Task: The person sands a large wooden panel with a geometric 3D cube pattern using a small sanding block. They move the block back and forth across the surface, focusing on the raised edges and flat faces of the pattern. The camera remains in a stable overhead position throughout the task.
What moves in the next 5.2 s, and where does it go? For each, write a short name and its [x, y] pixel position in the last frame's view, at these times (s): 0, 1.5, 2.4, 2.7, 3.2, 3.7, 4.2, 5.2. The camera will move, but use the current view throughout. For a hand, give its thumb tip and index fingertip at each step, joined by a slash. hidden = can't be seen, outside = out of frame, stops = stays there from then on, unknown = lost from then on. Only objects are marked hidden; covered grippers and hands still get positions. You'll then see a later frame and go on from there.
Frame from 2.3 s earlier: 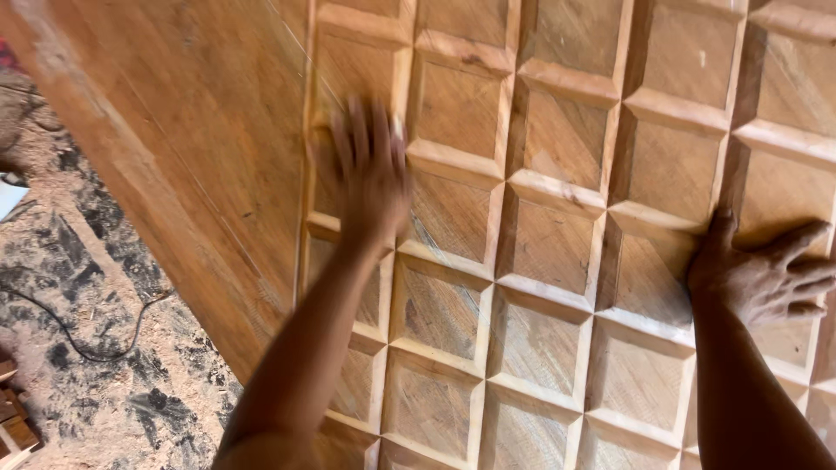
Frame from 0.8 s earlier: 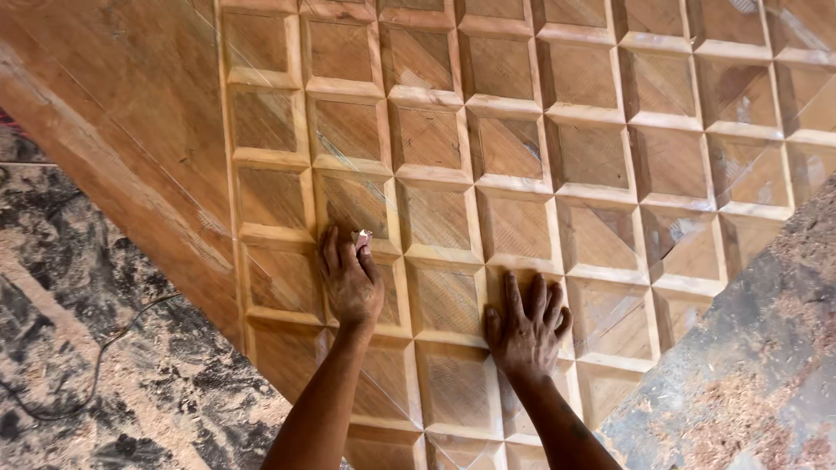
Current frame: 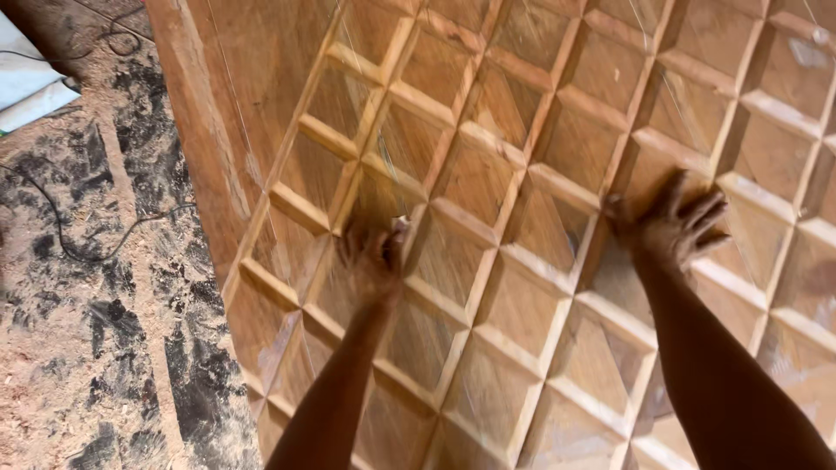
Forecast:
small folded sandpaper block: [398, 228] [444, 141] [446, 144] [443, 152] [445, 135] [449, 113] [444, 132] hidden
left hand: [400, 231]/[390, 235] [448, 131]/[437, 102] [446, 137]/[433, 107] [447, 141]/[435, 111] [444, 133]/[430, 104] [448, 127]/[430, 98] [442, 136]/[422, 107] unknown
right hand: [611, 194]/[685, 167] [630, 140]/[712, 147] [624, 140]/[708, 138] [624, 137]/[708, 138] [624, 134]/[706, 136] [627, 139]/[709, 140] [625, 141]/[707, 146] [624, 144]/[706, 147]

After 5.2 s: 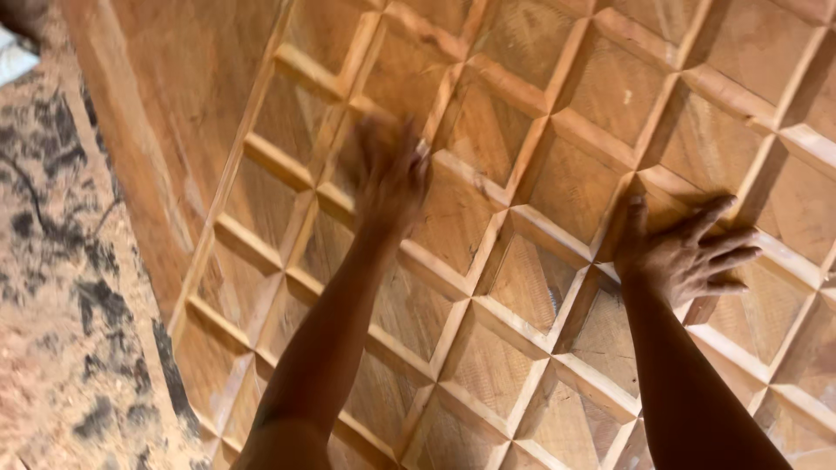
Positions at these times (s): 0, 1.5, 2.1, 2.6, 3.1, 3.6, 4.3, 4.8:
small folded sandpaper block: hidden [414, 173] [426, 140] [418, 163] [433, 137] [409, 171] [376, 219] [397, 210]

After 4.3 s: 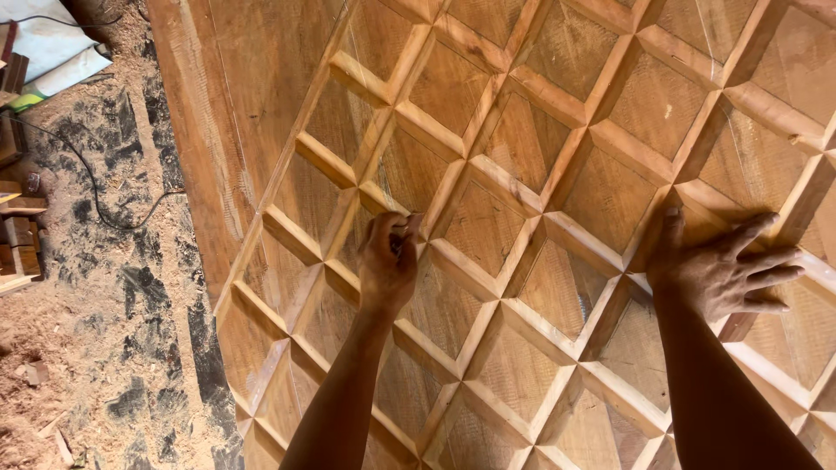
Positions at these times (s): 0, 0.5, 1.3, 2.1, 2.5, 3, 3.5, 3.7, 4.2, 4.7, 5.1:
small folded sandpaper block: [410, 227] [430, 219] [427, 217] [447, 217] [427, 224] [429, 221] [441, 184] [421, 221] [445, 173] [446, 172] [451, 236]
left hand: [403, 237]/[403, 221] [432, 222]/[423, 217] [421, 219]/[422, 219] [443, 210]/[438, 207] [436, 216]/[426, 221] [439, 206]/[429, 210] [451, 190]/[432, 194] [439, 212]/[422, 210] [456, 181]/[447, 184] [450, 185]/[437, 190] [445, 242]/[444, 225]

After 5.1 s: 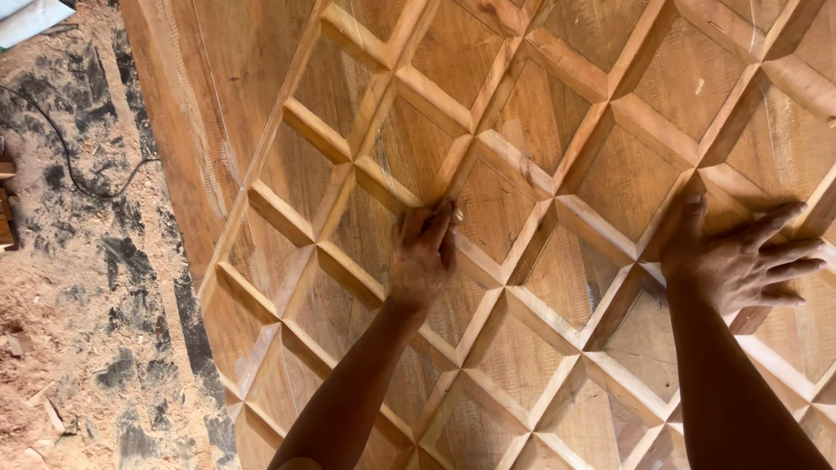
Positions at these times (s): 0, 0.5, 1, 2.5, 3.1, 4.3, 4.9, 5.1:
small folded sandpaper block: [453, 215] [445, 210] [454, 201] [459, 192] [521, 63] [533, 271] [537, 243] [561, 202]
left hand: [447, 222]/[446, 203] [449, 254]/[436, 210] [467, 263]/[451, 195] [480, 269]/[453, 189] [529, 150]/[503, 73] [514, 303]/[519, 272] [544, 291]/[537, 232] [558, 273]/[548, 211]
right hand: [694, 185]/[812, 207] [693, 188]/[812, 206] [691, 188]/[811, 209] [703, 187]/[822, 209] [688, 192]/[809, 207] [663, 199]/[771, 192] [745, 211]/outside [743, 213]/outside

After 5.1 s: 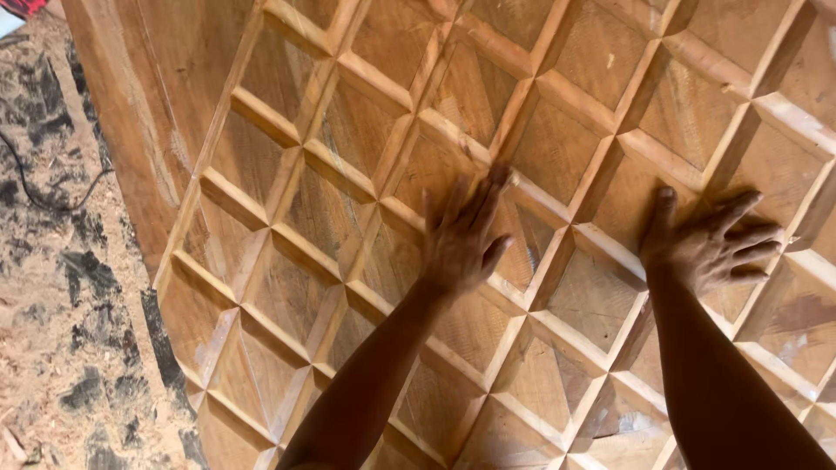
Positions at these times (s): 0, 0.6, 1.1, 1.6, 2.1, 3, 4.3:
small folded sandpaper block: [503, 175] [486, 226] [509, 170] [488, 207] [483, 203] [509, 159] [487, 197]
left hand: [505, 244]/[491, 184] [482, 265]/[476, 225] [514, 242]/[495, 183] [500, 266]/[485, 201] [504, 269]/[491, 200] [514, 246]/[496, 175] [502, 272]/[475, 201]

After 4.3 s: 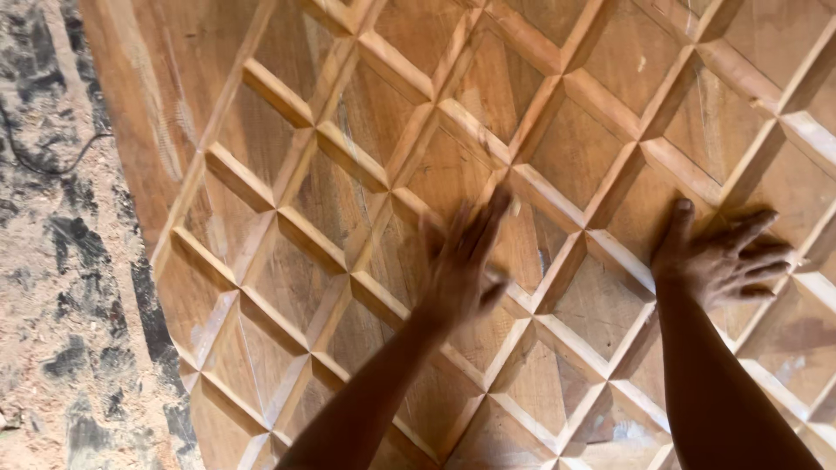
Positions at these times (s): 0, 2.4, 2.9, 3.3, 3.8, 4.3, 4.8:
small folded sandpaper block: [507, 201] [462, 218] [490, 177] [493, 170] [492, 181] [462, 218] [473, 197]
left hand: [514, 278]/[495, 205] [489, 206]/[438, 166] [508, 177]/[448, 128] [506, 174]/[439, 127] [507, 180]/[456, 137] [483, 206]/[438, 175] [486, 183]/[433, 150]

